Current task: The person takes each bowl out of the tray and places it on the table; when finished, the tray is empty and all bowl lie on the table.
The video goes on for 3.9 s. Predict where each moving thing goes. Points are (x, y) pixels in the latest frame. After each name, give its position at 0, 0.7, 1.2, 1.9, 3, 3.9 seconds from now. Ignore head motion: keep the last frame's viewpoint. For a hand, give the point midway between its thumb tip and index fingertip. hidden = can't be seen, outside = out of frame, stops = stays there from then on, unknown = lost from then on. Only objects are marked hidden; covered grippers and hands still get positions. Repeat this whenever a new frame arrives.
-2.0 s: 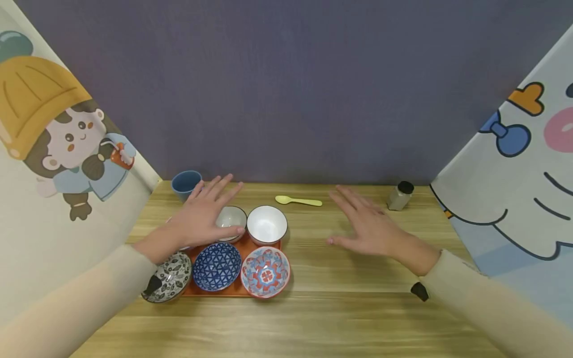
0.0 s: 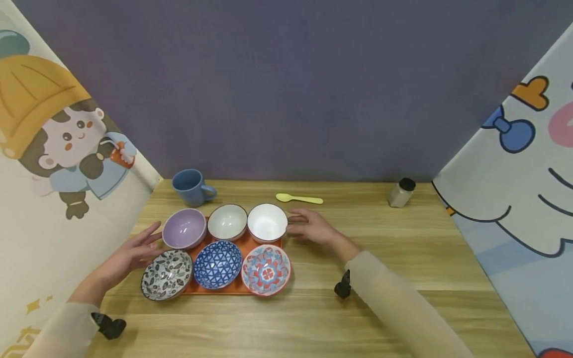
white bowl with dark rim: (268, 223) (268, 223) (268, 223) (268, 223) (288, 217) (325, 212)
purple bowl: (184, 229) (184, 229) (184, 229) (184, 229) (194, 231) (199, 230)
left hand: (157, 236) (160, 242) (160, 242) (160, 241) (164, 244) (173, 237)
right hand: (289, 220) (283, 222) (285, 220) (286, 219) (307, 211) (347, 206)

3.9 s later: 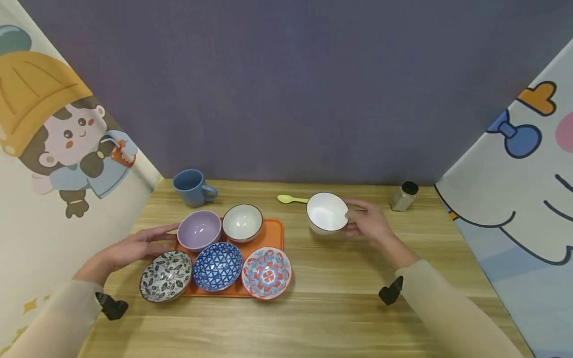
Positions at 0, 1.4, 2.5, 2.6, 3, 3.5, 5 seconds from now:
white bowl with dark rim: (328, 214) (425, 234) (445, 241) stops
right hand: (349, 208) (449, 237) (473, 246) (474, 248) (475, 250) (481, 246) (305, 202)

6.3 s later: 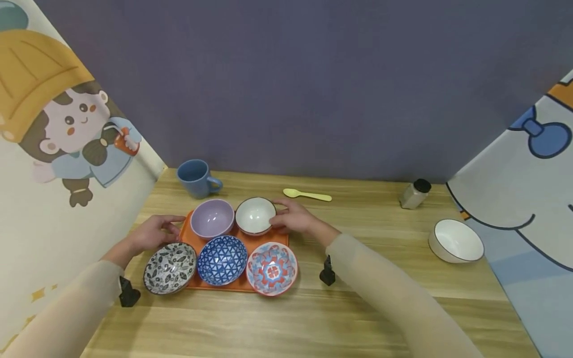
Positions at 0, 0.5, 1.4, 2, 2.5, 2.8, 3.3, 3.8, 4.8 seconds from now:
pale grey-green bowl with dark rim: (256, 216) (257, 216) (256, 217) (263, 221) (275, 212) (292, 206) (336, 199) (381, 213) (400, 239)
right hand: (271, 212) (272, 212) (273, 211) (280, 214) (294, 205) (314, 198) (361, 195) (409, 212) (427, 244)

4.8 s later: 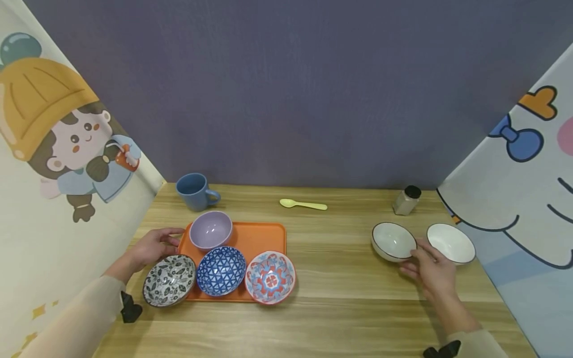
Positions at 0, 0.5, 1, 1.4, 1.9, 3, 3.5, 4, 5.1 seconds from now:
right hand: (420, 247) (421, 248) (415, 250) (425, 245) (393, 215) (255, 212) (234, 220) (228, 222) (225, 223)

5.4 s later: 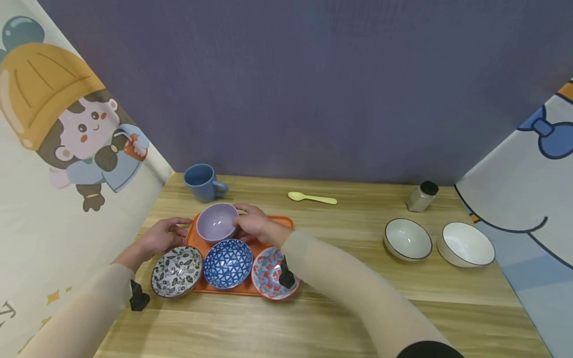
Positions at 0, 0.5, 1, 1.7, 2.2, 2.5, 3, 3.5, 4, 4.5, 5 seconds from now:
purple bowl: (218, 223) (225, 219) (232, 217) (271, 215) (312, 212) (328, 220) (337, 233) (341, 236) stops
right hand: (233, 216) (241, 213) (250, 211) (289, 210) (334, 210) (349, 218) (359, 231) (364, 233) (367, 233) (364, 235) (366, 228)

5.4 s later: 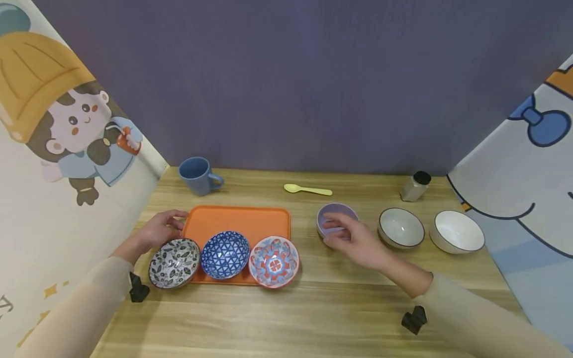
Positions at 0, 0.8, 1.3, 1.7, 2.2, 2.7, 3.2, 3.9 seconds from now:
red and blue floral bowl: (274, 263) (274, 263) (274, 263) (274, 263) (274, 264) (277, 260) (297, 247) (388, 241)
right hand: (328, 230) (294, 256) (289, 259) (290, 260) (290, 257) (297, 253) (320, 242) (415, 243)

